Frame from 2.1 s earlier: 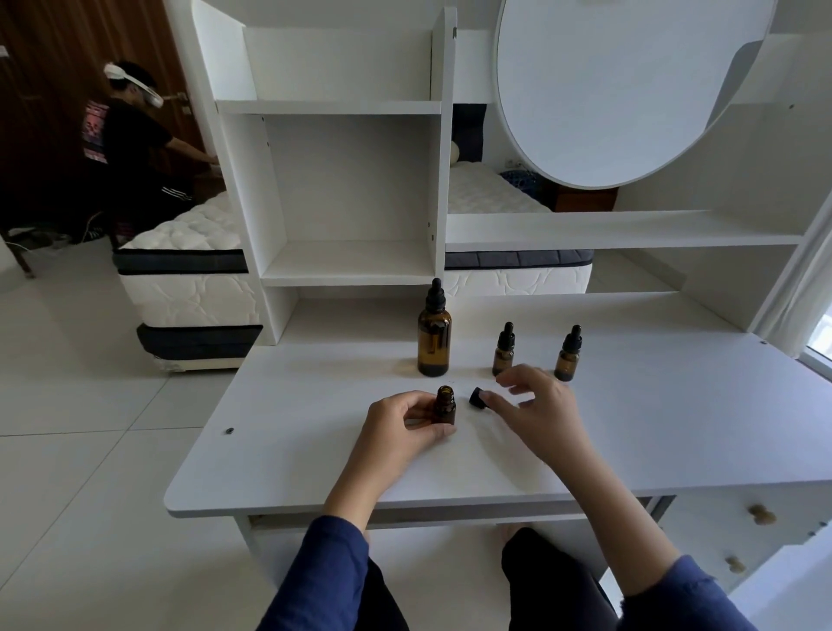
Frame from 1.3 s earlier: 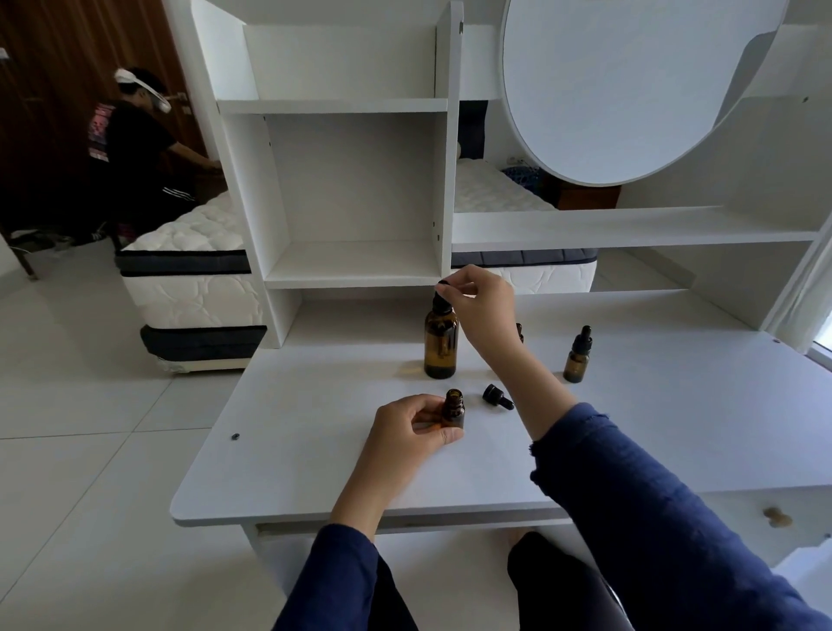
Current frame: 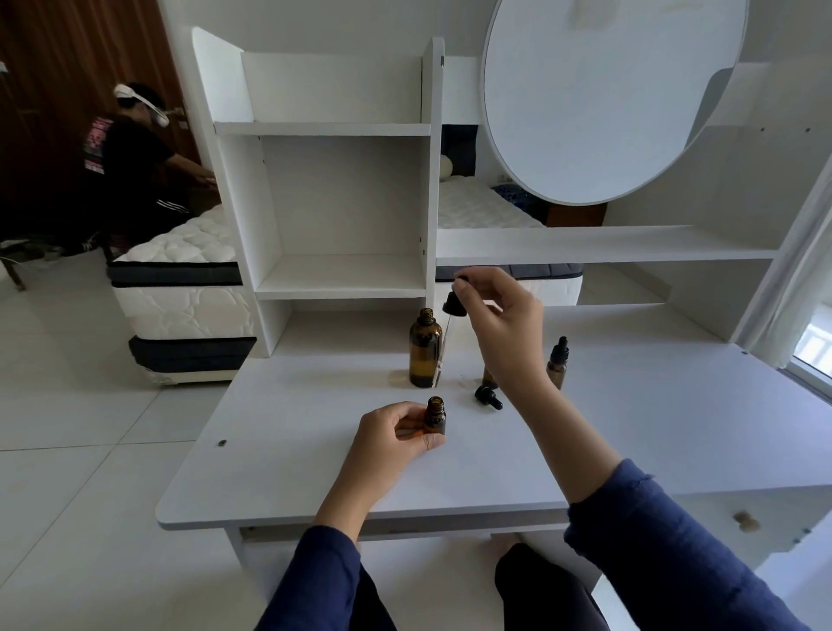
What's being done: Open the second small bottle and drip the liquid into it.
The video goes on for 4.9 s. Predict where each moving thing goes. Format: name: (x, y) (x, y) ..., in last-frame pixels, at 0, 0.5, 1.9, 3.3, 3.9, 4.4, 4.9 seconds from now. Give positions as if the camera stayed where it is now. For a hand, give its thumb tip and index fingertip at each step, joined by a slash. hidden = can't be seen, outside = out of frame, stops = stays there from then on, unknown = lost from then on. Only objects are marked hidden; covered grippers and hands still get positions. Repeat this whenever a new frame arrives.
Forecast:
large black dropper with glass pipette: (456, 302) (452, 327) (428, 301) (446, 266) (452, 328) (456, 316) (460, 249)
right hand: (463, 283)/(456, 281) (453, 311)/(450, 312) (430, 283)/(429, 283) (455, 247)/(453, 244) (454, 312)/(451, 311) (459, 297)/(458, 298) (468, 237)/(470, 232)

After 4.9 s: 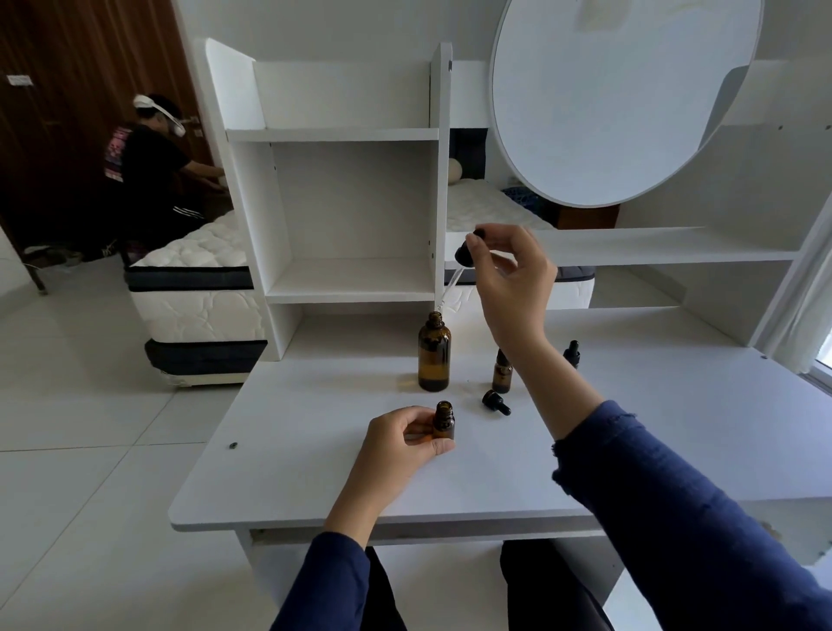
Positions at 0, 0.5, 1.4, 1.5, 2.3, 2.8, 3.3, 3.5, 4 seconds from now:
large black dropper with glass pipette: (468, 252) (436, 282) (435, 300) (434, 296) (442, 286) (453, 316) (450, 327) (447, 330) (463, 245)
right hand: (476, 240)/(478, 235) (439, 268)/(439, 264) (436, 287)/(436, 285) (436, 282)/(436, 280) (446, 267)/(444, 260) (456, 297)/(451, 292) (450, 308)/(446, 307) (446, 312)/(442, 312) (471, 234)/(471, 225)

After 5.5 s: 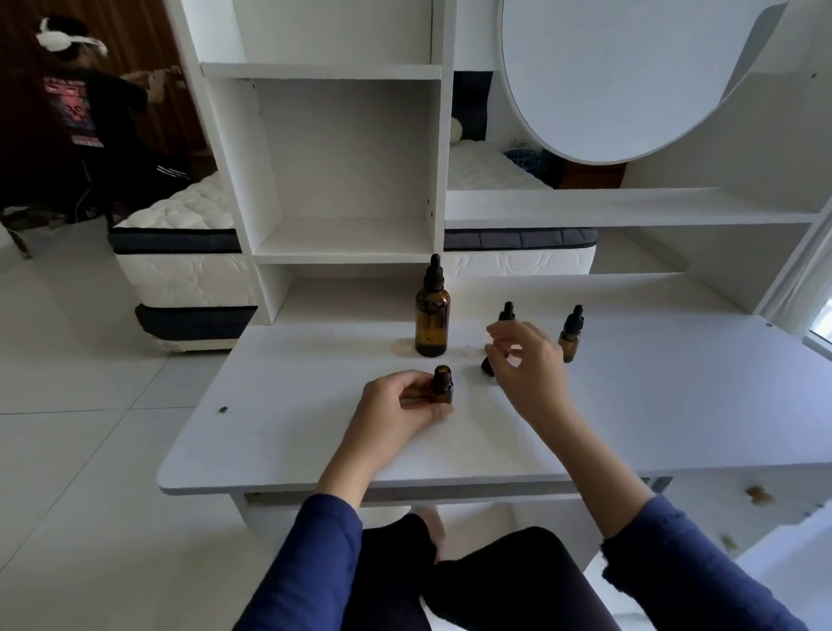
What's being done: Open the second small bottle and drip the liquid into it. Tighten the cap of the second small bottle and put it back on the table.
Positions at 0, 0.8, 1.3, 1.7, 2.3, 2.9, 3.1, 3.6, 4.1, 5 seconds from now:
small amber glass bottle: (442, 386) (438, 379) (439, 383) (438, 383) (440, 385) (439, 387) (438, 387) (437, 387) (466, 383) (595, 352)
small black dropper cap: (489, 367) (501, 342) (452, 347) (440, 358) (440, 360) (439, 363) (439, 361) (439, 362) (467, 353) (604, 326)
left hand: (453, 409)/(447, 381) (447, 400)/(441, 376) (448, 399)/(443, 380) (446, 400)/(443, 375) (446, 396)/(445, 378) (446, 398)/(445, 381) (446, 397)/(448, 379) (443, 398)/(445, 382) (436, 393)/(434, 365) (421, 381)/(418, 358)
right hand: (491, 346)/(487, 330) (492, 345)/(485, 331) (440, 362)/(434, 349) (425, 365)/(447, 364) (441, 360)/(432, 335) (441, 362)/(436, 330) (432, 369)/(434, 334) (433, 371)/(432, 350) (459, 358)/(457, 335) (595, 341)/(602, 316)

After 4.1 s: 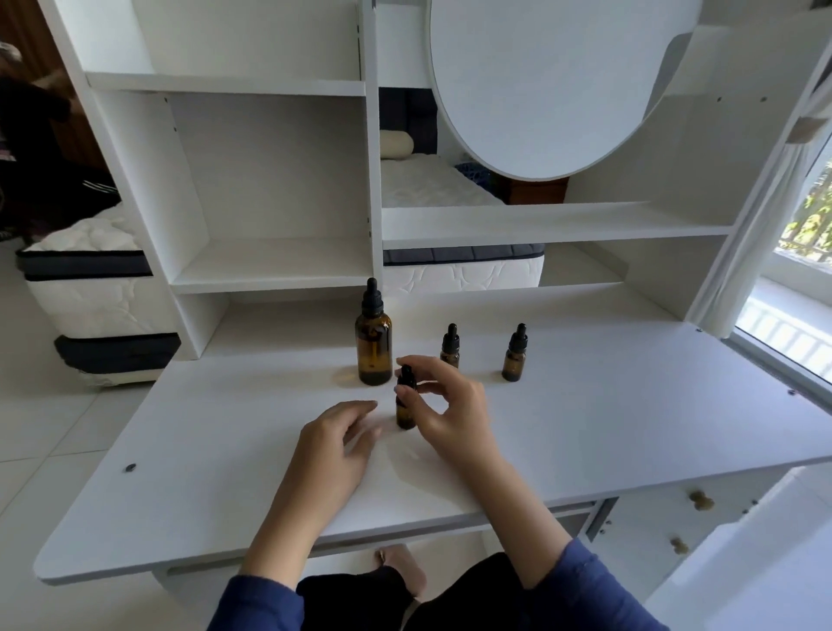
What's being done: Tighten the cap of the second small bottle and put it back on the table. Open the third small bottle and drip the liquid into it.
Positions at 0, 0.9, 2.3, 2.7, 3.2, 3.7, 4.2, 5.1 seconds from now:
small amber glass bottle: (406, 414) (538, 368) stops
small black dropper cap: (407, 380) (546, 340) stops
small amber glass bottle: (450, 359) (450, 359) (427, 393) (376, 416) (374, 416) (376, 417) (378, 420) (381, 411)
small black dropper cap: (450, 340) (450, 340) (431, 360) (376, 384) (371, 389) (373, 393) (375, 397) (392, 365)
left hand: (377, 425)/(375, 393) (362, 412)/(359, 385) (376, 413)/(365, 380) (390, 426)/(382, 398) (384, 428)/(381, 406) (387, 433)/(385, 408) stops
right hand: (400, 386)/(397, 361) (539, 356)/(545, 330) (425, 365)/(422, 346) (372, 393)/(371, 375) (370, 397)/(365, 379) (378, 401)/(365, 379) (377, 385)/(378, 375) (399, 355)/(401, 343)

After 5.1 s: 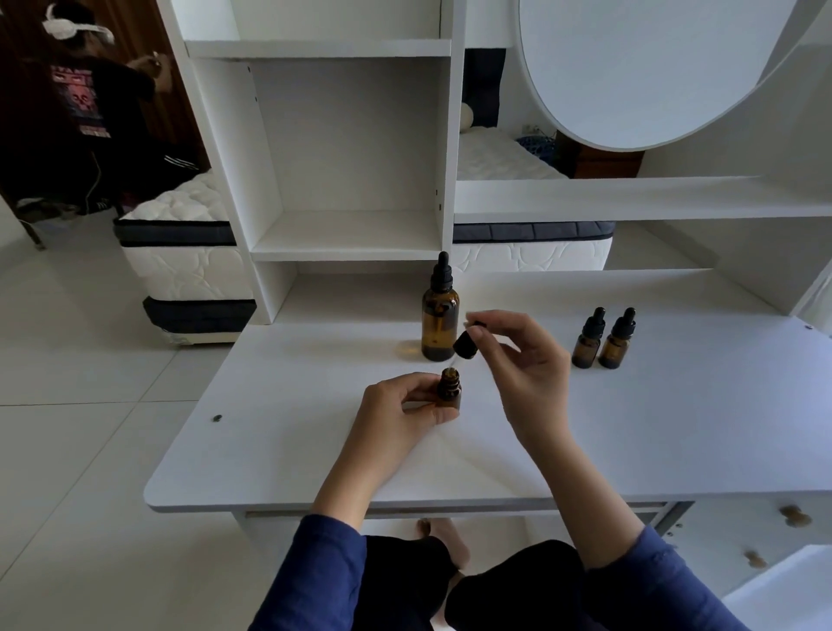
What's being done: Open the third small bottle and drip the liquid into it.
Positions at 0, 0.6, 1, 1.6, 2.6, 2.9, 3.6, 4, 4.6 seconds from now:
large black dropper with glass pipette: (442, 273) (442, 273) (442, 273) (442, 273) (444, 248) (466, 193) (477, 280) (470, 296) (475, 199)
small black dropper cap: (468, 342) (500, 371) (501, 378) stops
right hand: (472, 332)/(477, 320) (501, 369)/(515, 370) (497, 387)/(505, 368) (457, 267)/(463, 257) (449, 227)/(446, 227) (476, 166)/(473, 165) (482, 254)/(480, 252) (472, 270)/(467, 270) (483, 171)/(484, 175)

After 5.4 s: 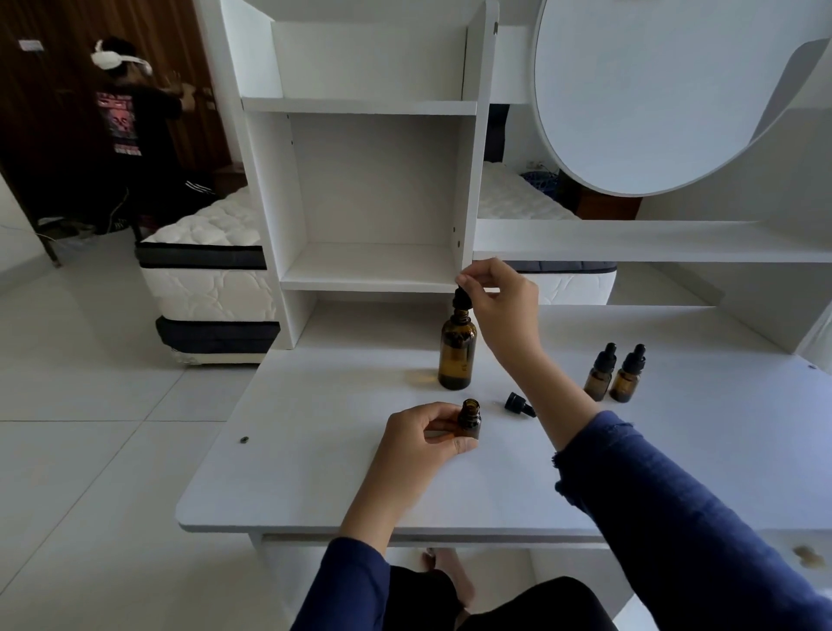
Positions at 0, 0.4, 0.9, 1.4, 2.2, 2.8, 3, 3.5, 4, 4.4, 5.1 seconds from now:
large black dropper with glass pipette: (463, 295) (462, 295) (486, 235) (500, 308) (489, 313) (495, 244) (486, 256) (466, 299) (472, 276) (494, 241) (498, 315)
right hand: (466, 275)/(463, 277) (467, 275)/(463, 276) (497, 213)/(493, 209) (505, 284)/(503, 281) (492, 289)/(490, 288) (506, 225)/(507, 224) (496, 236)/(497, 234) (469, 281)/(464, 284) (479, 256)/(477, 257) (502, 220)/(501, 219) (506, 290)/(502, 291)

